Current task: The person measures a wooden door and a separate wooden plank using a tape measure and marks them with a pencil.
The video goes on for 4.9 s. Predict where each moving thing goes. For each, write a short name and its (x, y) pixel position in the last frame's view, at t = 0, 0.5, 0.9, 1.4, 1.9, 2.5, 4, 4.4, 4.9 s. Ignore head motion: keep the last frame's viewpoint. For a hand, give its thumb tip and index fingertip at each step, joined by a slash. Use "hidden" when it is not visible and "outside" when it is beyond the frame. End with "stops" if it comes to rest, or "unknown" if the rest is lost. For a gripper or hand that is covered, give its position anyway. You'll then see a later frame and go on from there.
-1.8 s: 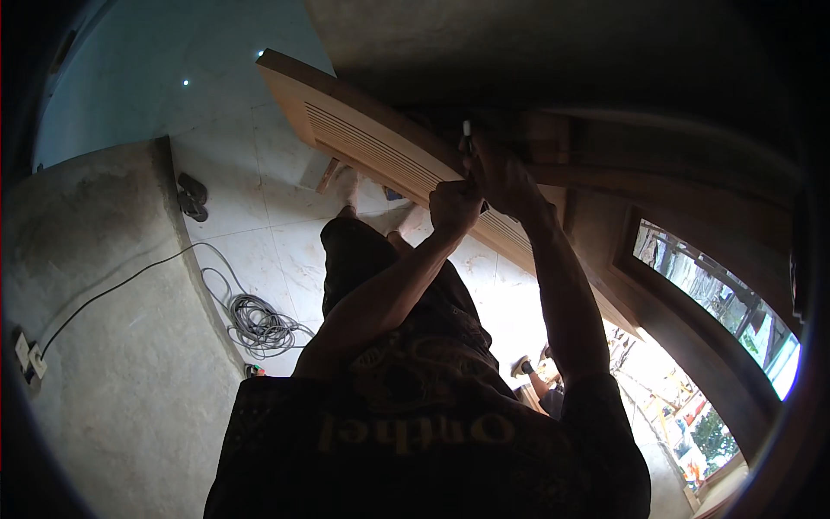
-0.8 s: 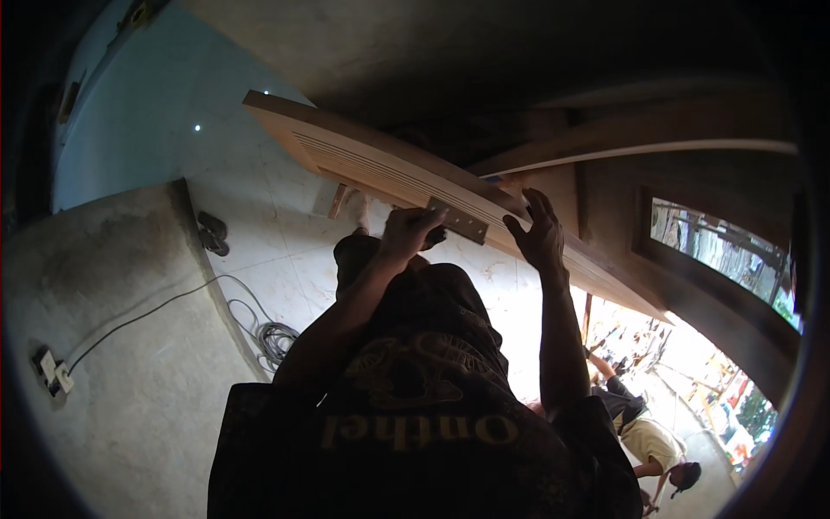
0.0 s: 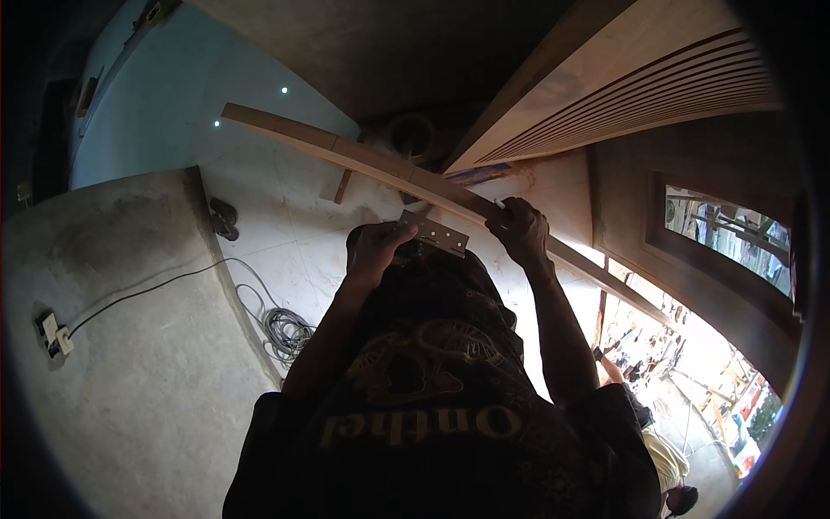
wooden door with grooved panel: (431, 186) (425, 197) (429, 203) stops
dark pencil with white end: (504, 210) (499, 228) (497, 235) (493, 243) (489, 221) (482, 233) (477, 235) (477, 237) (490, 224)
right hand: (491, 223)/(503, 208) (486, 241)/(497, 228) (484, 246)/(492, 233) (478, 260)/(487, 236) (468, 234)/(471, 225) (462, 241)/(466, 230) (459, 243)/(462, 230) (458, 243)/(461, 231) (464, 236)/(464, 226)

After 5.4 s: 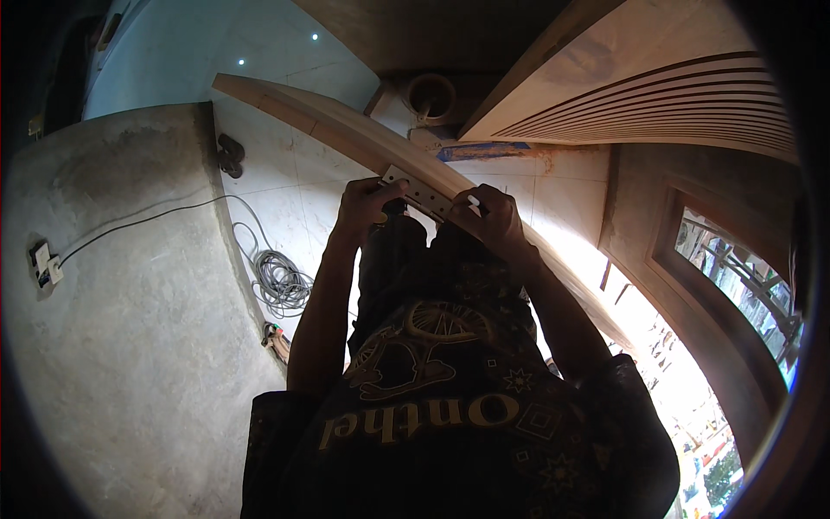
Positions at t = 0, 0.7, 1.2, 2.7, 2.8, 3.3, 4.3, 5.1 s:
dark pencil with white end: (477, 206) (473, 209) hidden (486, 162) (479, 166) (456, 155) (433, 151) (431, 153)
black and yellow tape measure: (393, 208) (392, 202) (368, 200) (392, 205) stops
left hand: (405, 184)/(401, 195) (397, 182)/(395, 190) (387, 173)/(383, 185) (404, 182)/(399, 190) stops
right hand: (457, 209)/(460, 200) (451, 213)/(454, 200) (436, 199)/(438, 189) (475, 153)/(469, 163) (456, 174)/(458, 167) (432, 165)/(435, 158) (406, 164)/(410, 155) (406, 164)/(407, 156)

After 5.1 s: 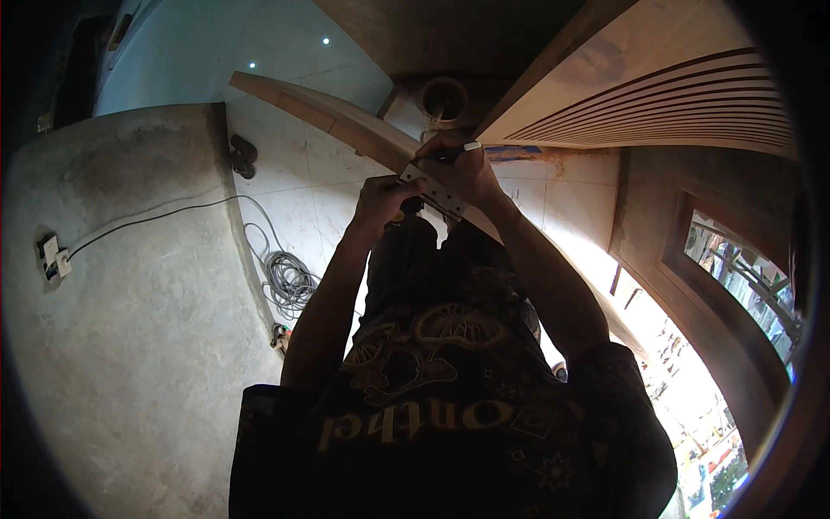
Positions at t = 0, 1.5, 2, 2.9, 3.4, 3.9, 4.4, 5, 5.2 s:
metal door hinge: (433, 192) (433, 192) (433, 192) (432, 192) (433, 192) (433, 192) (433, 192) (428, 191) (407, 206)
dark pencil with white end: (447, 153) (499, 191) (501, 193) (448, 156) (479, 178) (504, 199) (518, 193) (503, 225) (507, 218)
black and yellow tape measure: (410, 206) (409, 206) (408, 205) (411, 206) (409, 205) (409, 205) (408, 205) (402, 210) (383, 224)
left hand: (422, 183)/(418, 187) (422, 182)/(419, 188) (421, 183)/(418, 188) (422, 183)/(419, 186) (421, 184)/(418, 189) (421, 182)/(419, 186) (421, 182)/(417, 186) (409, 183)/(412, 192) (388, 197)/(394, 207)
right hand: (423, 164)/(424, 156) (478, 200)/(477, 193) (482, 205)/(483, 197) (424, 166)/(424, 157) (458, 187)/(457, 178) (484, 209)/(482, 199) (499, 200)/(496, 196) (494, 234)/(500, 214) (499, 226)/(504, 208)

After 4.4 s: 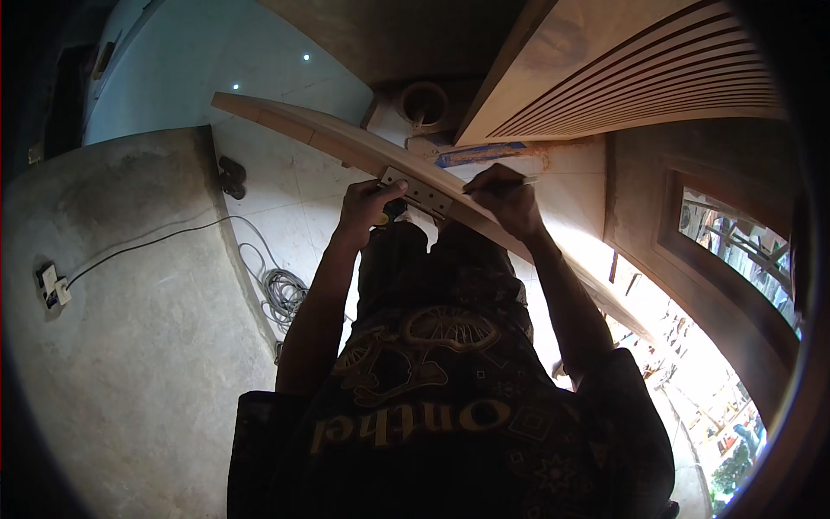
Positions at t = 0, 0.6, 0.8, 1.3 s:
metal door hinge: (416, 193) (411, 193) (392, 210) (374, 238)
dark pencil with white end: (501, 186) (490, 220) (493, 212) (503, 195)
black and yellow tape measure: (393, 209) (388, 214) (369, 230) (356, 259)
left hand: (403, 185)/(400, 190) (392, 187)/(396, 196) (371, 202)/(380, 212) (357, 236)/(362, 239)
right hand: (482, 195)/(479, 191) (481, 229)/(486, 209) (486, 221)/(489, 203) (496, 203)/(495, 188)

